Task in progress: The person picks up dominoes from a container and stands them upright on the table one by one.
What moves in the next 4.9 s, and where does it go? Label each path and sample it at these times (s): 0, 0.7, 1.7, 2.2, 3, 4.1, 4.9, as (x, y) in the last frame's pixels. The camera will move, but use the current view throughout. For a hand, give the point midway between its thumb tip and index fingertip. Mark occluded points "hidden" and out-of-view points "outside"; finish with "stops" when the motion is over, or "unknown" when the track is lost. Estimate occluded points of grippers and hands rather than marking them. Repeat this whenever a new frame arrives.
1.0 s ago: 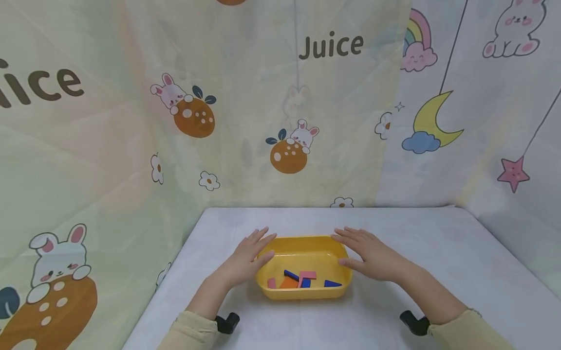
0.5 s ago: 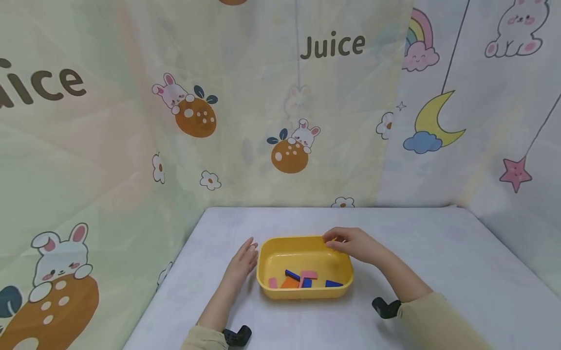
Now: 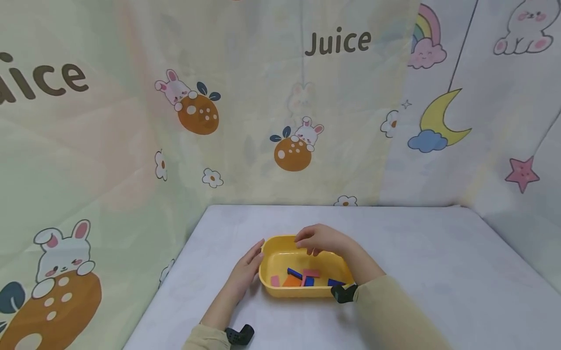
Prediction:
blue domino: (295, 273) (295, 274) (296, 265) (317, 239) (371, 246) (374, 256) (374, 255)
right hand: (298, 247) (294, 270) (296, 264) (321, 238) (373, 243) (374, 257) (374, 257)

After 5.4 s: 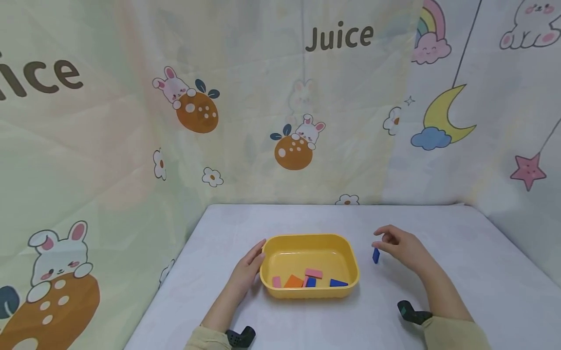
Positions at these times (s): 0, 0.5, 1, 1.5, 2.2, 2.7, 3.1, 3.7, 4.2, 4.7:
pink domino: (314, 273) (314, 273) (314, 273) (311, 272) (310, 270) (309, 253) (327, 241) (383, 245) (396, 253) (395, 254)
right hand: (375, 240) (335, 238) (311, 257) (312, 273) (312, 273) (309, 258) (327, 248) (385, 248) (400, 255) (398, 256)

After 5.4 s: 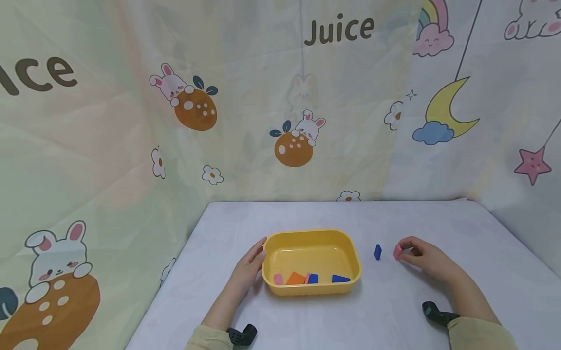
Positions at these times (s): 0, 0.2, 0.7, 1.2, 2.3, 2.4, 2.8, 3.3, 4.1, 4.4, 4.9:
pink domino: (308, 278) (308, 278) (308, 278) (308, 278) (296, 278) (292, 274) (297, 261) (299, 259) (296, 250) (307, 238) (347, 232)
orange domino: (297, 277) (297, 277) (297, 277) (297, 277) (297, 277) (283, 272) (285, 263) stops
blue domino: (313, 279) (313, 279) (313, 279) (313, 279) hidden hidden (306, 268) (320, 269) stops
right hand: (401, 254) (401, 253) (404, 241) (351, 241) (296, 274) (294, 269) (296, 259) (299, 262) (301, 254) (306, 242) (347, 237)

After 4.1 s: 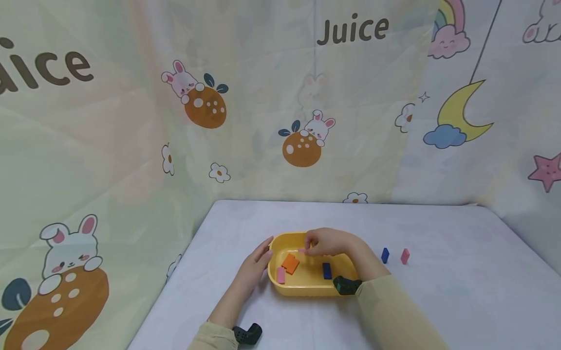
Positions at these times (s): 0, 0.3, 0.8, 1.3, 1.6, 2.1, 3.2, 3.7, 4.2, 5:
pink domino: (303, 251) (315, 239) (356, 235) (414, 238) (424, 242) (423, 254) stops
right hand: (308, 255) (314, 243) (356, 240) (415, 239) (428, 243) (424, 255) (426, 257) (429, 254) (428, 238) (327, 237)

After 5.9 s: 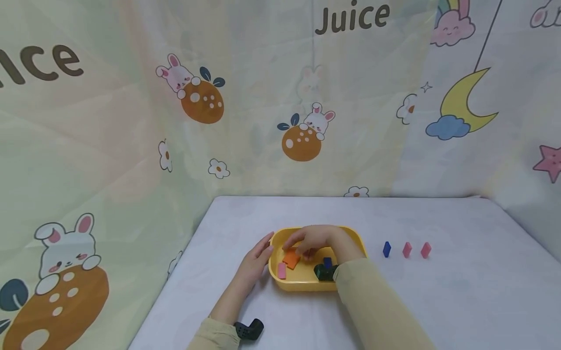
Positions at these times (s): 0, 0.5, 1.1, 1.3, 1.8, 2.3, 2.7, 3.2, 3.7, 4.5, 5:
orange domino: (292, 260) (295, 263) (296, 263) (295, 263) (294, 258) (293, 241) (303, 234) (333, 229) (372, 240) (398, 268) (398, 273)
right hand: (291, 255) (294, 260) (297, 264) (297, 264) (295, 259) (296, 243) (302, 239) (332, 238) (370, 245) (396, 273) (395, 280)

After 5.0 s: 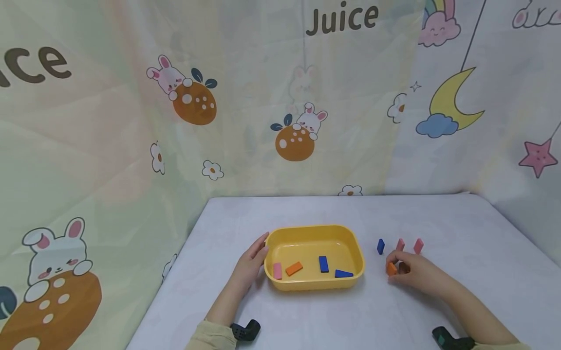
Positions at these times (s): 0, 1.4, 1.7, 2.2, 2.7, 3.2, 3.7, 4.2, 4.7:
orange domino: (294, 268) (294, 268) (294, 268) (294, 268) (294, 268) (294, 269) (292, 269) (291, 267) (291, 241)
right hand: (389, 276) (381, 253) (360, 243) (314, 236) (293, 243) (291, 262) (291, 269) (291, 269) (293, 247)

